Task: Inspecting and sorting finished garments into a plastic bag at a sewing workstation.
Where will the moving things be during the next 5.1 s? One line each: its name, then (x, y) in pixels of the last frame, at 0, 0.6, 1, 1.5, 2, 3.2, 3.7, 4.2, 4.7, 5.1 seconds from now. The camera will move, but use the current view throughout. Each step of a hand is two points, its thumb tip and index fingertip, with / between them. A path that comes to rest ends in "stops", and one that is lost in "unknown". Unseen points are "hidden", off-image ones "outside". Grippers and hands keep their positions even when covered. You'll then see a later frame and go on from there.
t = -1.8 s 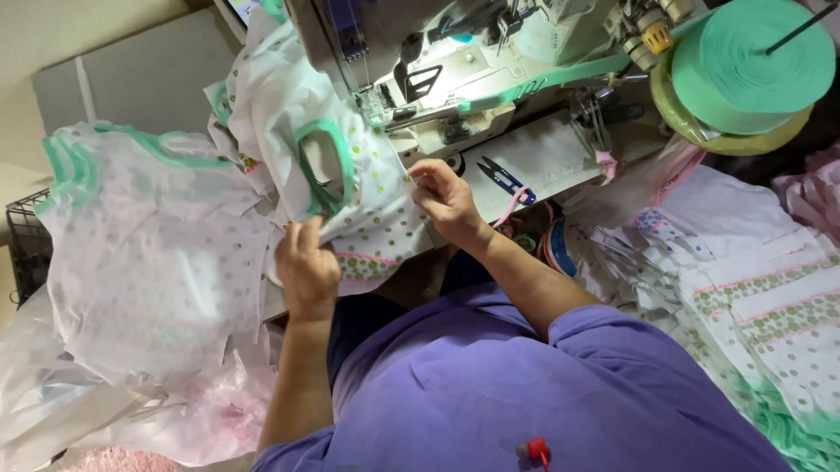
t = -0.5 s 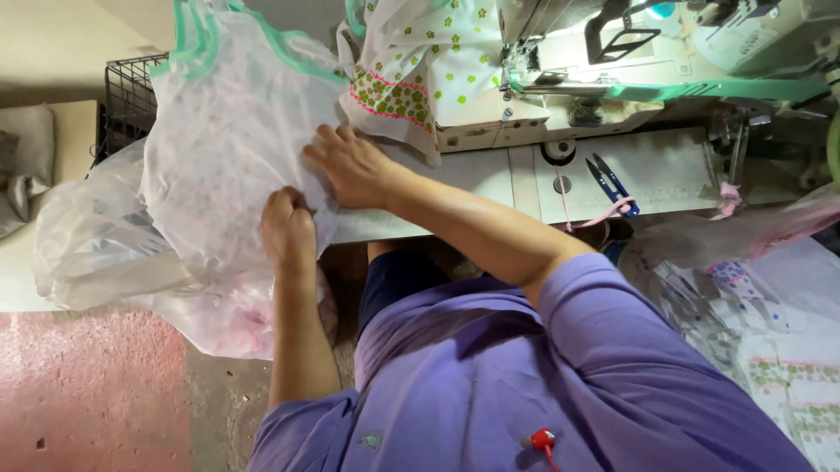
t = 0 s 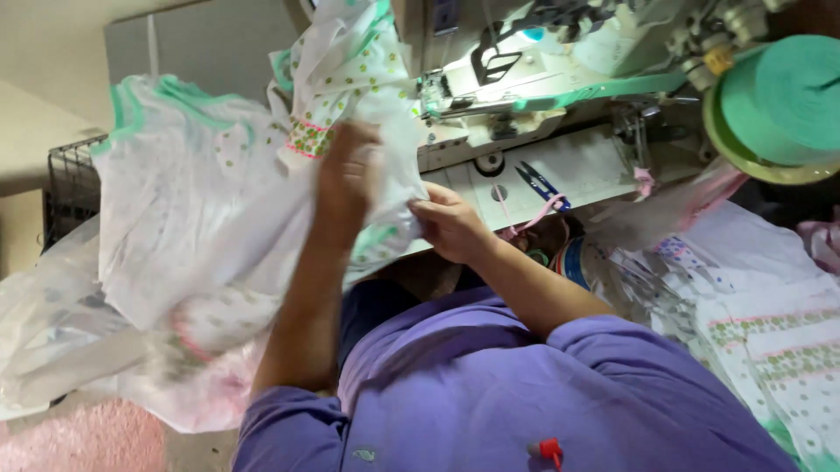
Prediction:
white floral vest with green trim: (295, 243) (440, 213) (415, 196) (400, 158) (396, 151) (354, 99) (353, 81) stops
white floral vest with green trim: (184, 190) (184, 190) (184, 190) (184, 190) (184, 190) (184, 190) (186, 209) (242, 230) (420, 211) (428, 197)
left hand: (361, 155)/(356, 142) (433, 135)/(419, 98) (371, 208)/(363, 173) (361, 93)/(334, 67) (388, 234)/(406, 199) (224, 265)/(223, 250) (226, 278)/(218, 277) (173, 212)/(176, 216) (430, 162)/(421, 124) (426, 165)/(425, 138)
right hand: (409, 209)/(394, 186) (482, 186)/(482, 187) (480, 214)/(482, 219) (452, 193)/(456, 198) (461, 206)/(458, 180) (297, 125)/(306, 130) (259, 216)/(256, 206) (331, 216)/(321, 194) (475, 202)/(473, 207) (478, 189)/(478, 191)

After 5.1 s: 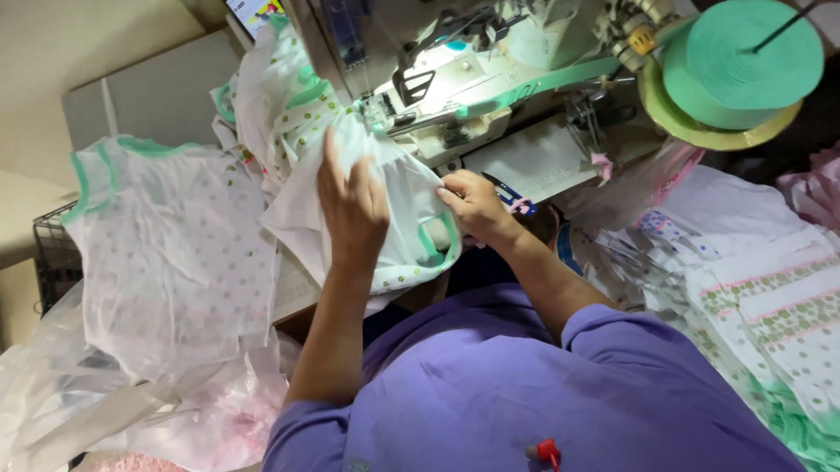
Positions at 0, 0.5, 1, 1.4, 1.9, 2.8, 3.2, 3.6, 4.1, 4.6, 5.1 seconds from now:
white floral vest with green trim: (381, 210) (364, 204) (349, 186) (339, 185) (323, 145) (255, 165) stops
white floral vest with green trim: (173, 256) (173, 256) (173, 256) (173, 256) (173, 256) (173, 256) (173, 256) (170, 246) (204, 276) (382, 251) (381, 218)
blue thread snips: (509, 194) (509, 194) (509, 194) (509, 194) (509, 194) (508, 178) (537, 166) stops
left hand: (378, 179)/(372, 152) (330, 207)/(303, 182) (314, 154)/(285, 127) (367, 264)/(366, 224) (311, 173)/(328, 155) (196, 311)/(179, 293) (240, 272)/(226, 261) (238, 274)/(230, 270) (159, 278)/(146, 297) (368, 173)/(360, 146) (371, 210)/(373, 182)
right hand: (440, 192)/(440, 194) (441, 222)/(443, 227) (418, 215)/(418, 217) (424, 228)/(416, 210) (397, 165)/(385, 153) (520, 196)/(512, 180) (425, 206)/(416, 200) (221, 207)/(212, 198) (288, 246)/(271, 233) (431, 218)/(433, 225) (433, 201)/(439, 209)

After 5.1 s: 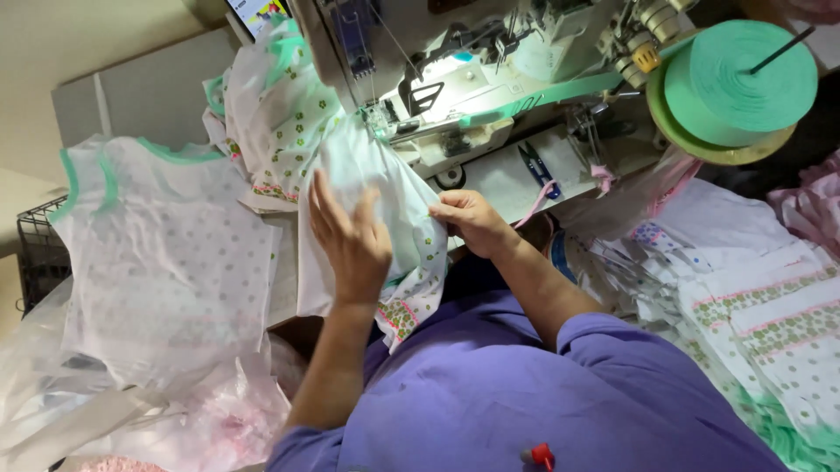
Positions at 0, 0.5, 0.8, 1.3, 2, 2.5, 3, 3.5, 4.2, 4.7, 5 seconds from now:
white floral vest with green trim: (381, 223) (349, 196) (337, 181) (341, 177) (295, 126) (295, 131) (286, 125) (286, 125) (286, 125) (286, 125) hidden
white floral vest with green trim: (164, 256) (164, 256) (164, 256) (164, 256) (164, 256) (164, 256) (138, 267) (334, 270) (382, 227) (344, 201) (335, 188)
left hand: (371, 215)/(374, 186) (320, 161)/(273, 120) (301, 102)/(257, 77) (362, 256)/(372, 218) (289, 141)/(291, 117) (219, 299)/(208, 289) (228, 320)/(222, 322) (360, 200)/(369, 177) (376, 206)/(372, 179) (311, 167)/(283, 137) (295, 120)/(283, 119)
right hand: (432, 207)/(438, 215) (424, 232)/(427, 238) (416, 224)/(422, 233) (419, 225)/(409, 213) (385, 164)/(377, 149) (264, 177)/(263, 171) (236, 249)/(228, 241) (402, 231)/(391, 225) (438, 212)/(439, 216) (419, 232)/(423, 239) (407, 222)/(410, 227)

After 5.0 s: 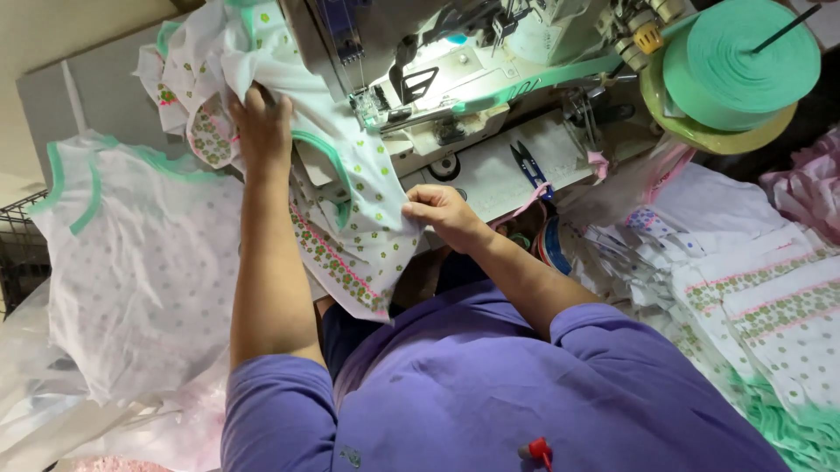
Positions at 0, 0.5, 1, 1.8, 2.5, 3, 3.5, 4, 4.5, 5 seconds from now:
white floral vest with green trim: (328, 177) (319, 166) (289, 115) (277, 112) stops
white floral vest with green trim: (138, 262) (138, 262) (138, 262) (132, 268) (314, 264) (381, 232) (371, 214) (369, 220) (356, 229) (339, 206)
left hand: (283, 107)/(270, 105) (335, 240)/(348, 204) (273, 122)/(291, 102) (222, 316)/(220, 313) (292, 199)/(280, 193) (364, 167)/(345, 137) (347, 162)/(339, 137) (357, 258)/(347, 215) (282, 212)/(285, 193) (375, 241)/(374, 231)
right hand: (404, 211)/(407, 216) (411, 198)/(401, 172) (381, 152)/(371, 142) (238, 272)/(220, 259) (364, 256)/(344, 241) (435, 208)/(422, 196) (419, 184)/(406, 170) (417, 205)/(389, 200) (445, 317)/(454, 317) (397, 198)/(401, 193)

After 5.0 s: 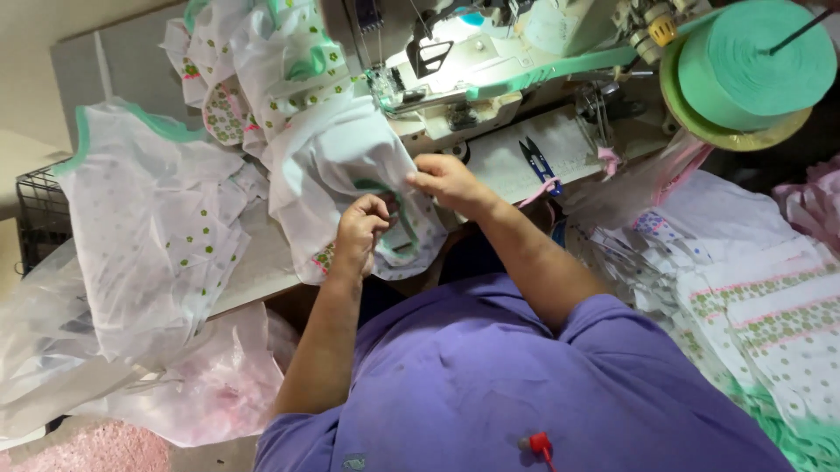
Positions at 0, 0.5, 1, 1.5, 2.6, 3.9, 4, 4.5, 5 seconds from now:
white floral vest with green trim: (352, 184) (371, 190) (350, 167) (351, 173) (311, 120) (293, 91) stops
white floral vest with green trim: (142, 226) (142, 226) (142, 226) (142, 226) (142, 226) (370, 234) (372, 228) (382, 217) (377, 198)
left hand: (383, 222)/(384, 212) (373, 204)/(361, 163) (321, 111)/(319, 93) (334, 233)/(339, 196) (172, 250)/(150, 240) (363, 161)/(371, 136) (361, 161)/(368, 141) (390, 160)/(381, 122) (380, 190)/(378, 170)
right hand: (409, 179)/(412, 175) (446, 212)/(447, 220) (416, 183)/(416, 188) (426, 193)/(420, 167) (266, 172)/(275, 169) (421, 204)/(417, 198) (406, 192)/(396, 172) (411, 180)/(406, 126) (437, 196)/(437, 201)

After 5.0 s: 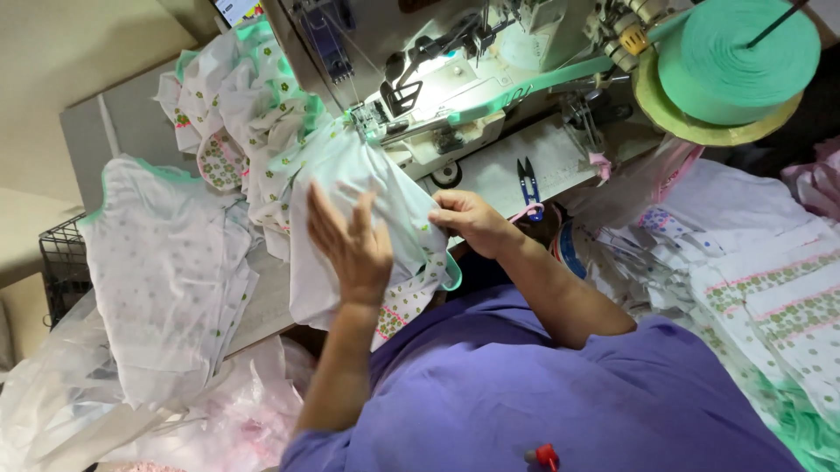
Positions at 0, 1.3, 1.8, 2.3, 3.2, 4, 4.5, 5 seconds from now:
white floral vest with green trim: (370, 223) (334, 202) (308, 161) (270, 171) stops
white floral vest with green trim: (157, 275) (157, 275) (157, 275) (157, 275) (126, 287) (374, 272) (383, 250) (360, 226)
left hand: (371, 215)/(368, 196) (356, 264)/(365, 227) (280, 150)/(295, 143) (233, 269)/(222, 249) (197, 331)/(193, 333) (358, 191)/(355, 164) (364, 166)/(339, 140) (330, 251)/(325, 241)
right hand: (430, 214)/(430, 218) (414, 225)/(403, 195) (382, 168)/(369, 159) (456, 208)/(458, 190) (202, 270)/(180, 248) (412, 222)/(414, 228) (424, 190)/(424, 199) (426, 218)/(429, 221)

